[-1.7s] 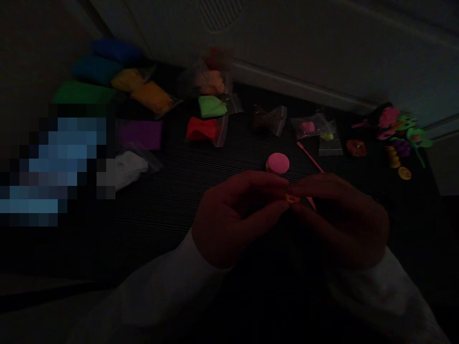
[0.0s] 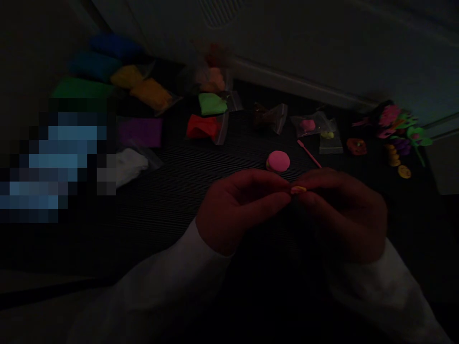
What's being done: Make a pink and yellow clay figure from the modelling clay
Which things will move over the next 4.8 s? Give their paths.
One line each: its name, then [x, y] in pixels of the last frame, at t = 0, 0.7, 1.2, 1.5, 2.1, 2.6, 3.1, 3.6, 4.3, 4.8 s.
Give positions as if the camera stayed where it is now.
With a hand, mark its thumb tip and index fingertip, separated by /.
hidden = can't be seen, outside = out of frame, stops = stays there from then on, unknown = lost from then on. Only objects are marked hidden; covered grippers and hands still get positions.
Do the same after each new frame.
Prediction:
small orange clay loop: [298, 190] [296, 192] [290, 154] [286, 156] [283, 156] [282, 156] [281, 156] [280, 156] [294, 146] [293, 169]
pink and yellow clay macaron: [278, 161] [278, 161] [278, 161] [278, 161] [278, 161] [278, 161] [278, 161] [268, 155] hidden hidden
left hand: [291, 200]/[290, 186] [290, 202]/[294, 192] [276, 161]/[278, 131] [279, 171]/[284, 132] [281, 168]/[290, 141] [279, 168]/[289, 141] [279, 168]/[289, 141] [276, 169]/[284, 137] [316, 174]/[294, 139] [283, 178]/[293, 154]
right hand: [298, 201]/[297, 190] [295, 202]/[293, 194] [294, 158]/[291, 154] [291, 162]/[286, 157] [288, 165]/[283, 159] [288, 165]/[282, 160] [287, 165]/[282, 159] [322, 154]/[317, 135] [286, 184]/[322, 136] [297, 204]/[322, 146]

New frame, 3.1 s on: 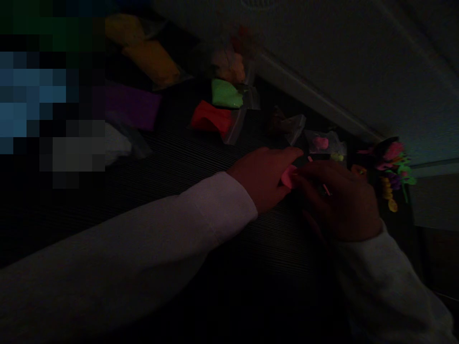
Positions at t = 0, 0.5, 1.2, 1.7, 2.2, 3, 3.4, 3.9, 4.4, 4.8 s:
small orange clay loop: [295, 172] [294, 171] [328, 169] [320, 195] [324, 201] [326, 204] [329, 208] [333, 211] [333, 209] [339, 207]
pink and yellow clay macaron: [288, 177] [291, 174] [334, 189] [341, 210] [343, 215] [344, 217] [350, 222] [350, 225] [350, 225] [350, 221]
left hand: [291, 185]/[306, 158] [287, 185]/[301, 152] [366, 214]/[334, 163] [321, 209]/[339, 183] [325, 205]/[337, 193] [332, 207]/[336, 203] [336, 211]/[342, 208] [340, 215]/[348, 212] [337, 218]/[353, 209] [345, 212]/[349, 205]
right hand: [300, 182]/[295, 175] [343, 180]/[340, 158] [307, 209]/[371, 167] [318, 236]/[373, 180] [317, 242]/[372, 184] [316, 246]/[369, 187] [322, 251]/[377, 189] [322, 254]/[377, 189] [324, 252]/[373, 190] [324, 251]/[375, 188]

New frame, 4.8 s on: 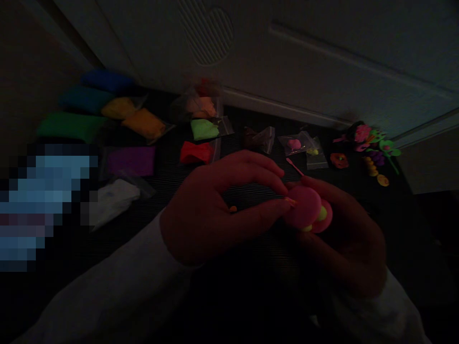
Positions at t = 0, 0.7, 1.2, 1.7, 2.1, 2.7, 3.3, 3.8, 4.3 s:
small orange clay loop: [290, 202] [290, 202] [296, 200] [300, 181] [294, 173] [292, 171] stops
pink and yellow clay macaron: [307, 209] [307, 208] [310, 207] [307, 194] [298, 193] [292, 180] [296, 187] stops
left hand: [287, 205]/[290, 200] [284, 210]/[293, 198] [283, 209]/[294, 186] [296, 221]/[298, 177] [288, 207]/[297, 180] [283, 198]/[283, 167] [283, 203]/[287, 174] stops
right hand: [294, 237]/[308, 182] [292, 234]/[312, 183] [298, 236]/[315, 180] [314, 211]/[314, 173] [317, 207]/[321, 165] [338, 198]/[330, 190] [328, 207]/[337, 202] [334, 213]/[350, 213] [333, 213]/[353, 225]

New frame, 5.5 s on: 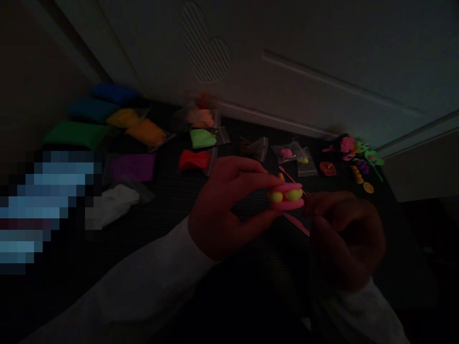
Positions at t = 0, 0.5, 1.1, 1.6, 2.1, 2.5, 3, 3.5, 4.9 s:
small orange clay loop: [281, 178] [293, 184] [296, 186] [275, 195] [266, 195] [265, 193] [268, 192] [270, 191] [263, 206]
pink and yellow clay macaron: [287, 196] [293, 206] [295, 205] [277, 206] [273, 204] [273, 201] [271, 201] [272, 204] [274, 219]
left hand: [276, 209]/[281, 184] [276, 215]/[289, 191] [279, 218]/[285, 188] [268, 199]/[270, 192] [267, 201]/[265, 197] [267, 199]/[263, 193] [267, 197]/[263, 192] [263, 196]/[266, 190] [259, 214]/[268, 208]
right hand: [315, 220]/[333, 231] [289, 225]/[306, 190] [292, 222]/[308, 191] [283, 223]/[287, 203] [278, 223]/[273, 210] [279, 221]/[275, 207] [276, 218]/[272, 206] [280, 221]/[281, 197] [281, 235]/[280, 206]

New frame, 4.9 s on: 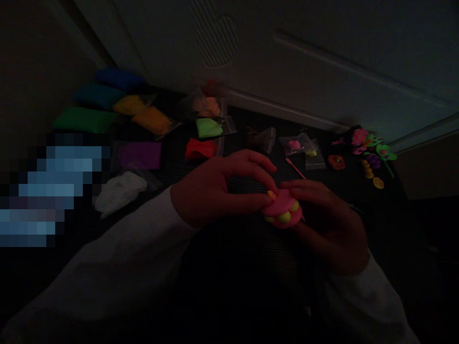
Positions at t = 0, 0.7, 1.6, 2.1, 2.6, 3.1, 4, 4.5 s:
pink and yellow clay macaron: [283, 208] [283, 210] [282, 211] [282, 213] [282, 210] [275, 207] [262, 181] [262, 179]
left hand: [268, 202]/[277, 197] [267, 204]/[276, 196] [268, 202]/[273, 198] [267, 206]/[273, 204] [263, 200]/[273, 190] [266, 197]/[265, 197] [270, 190]/[269, 155] [254, 170]/[255, 144]
right hand: [289, 225]/[290, 194] [288, 226]/[289, 195] [287, 226]/[288, 195] [286, 229]/[287, 196] [289, 226]/[292, 195] [284, 223]/[280, 197] [276, 200]/[272, 181] [294, 184]/[296, 163]

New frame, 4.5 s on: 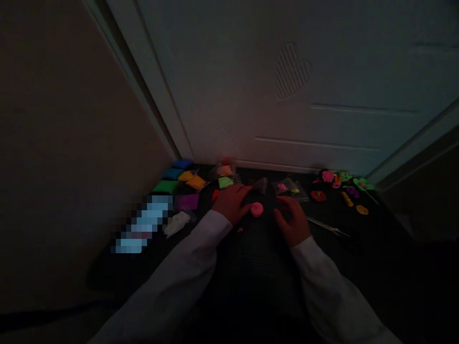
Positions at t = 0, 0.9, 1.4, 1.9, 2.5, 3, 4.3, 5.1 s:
bag of red clay: [216, 195] [249, 184] [253, 188] [246, 191] [250, 188] [250, 190] [251, 190] [246, 194]
left hand: [252, 205]/[252, 189] [242, 185]/[243, 186] [250, 201]/[252, 202] [254, 206]/[256, 203] [251, 203]/[252, 203] [251, 203]/[253, 210] [253, 204]/[251, 210] [252, 205]/[251, 213]
right hand: [277, 211]/[276, 198] [262, 196]/[259, 188] [252, 207]/[253, 192] [258, 203]/[253, 198] [258, 205]/[252, 201] stops

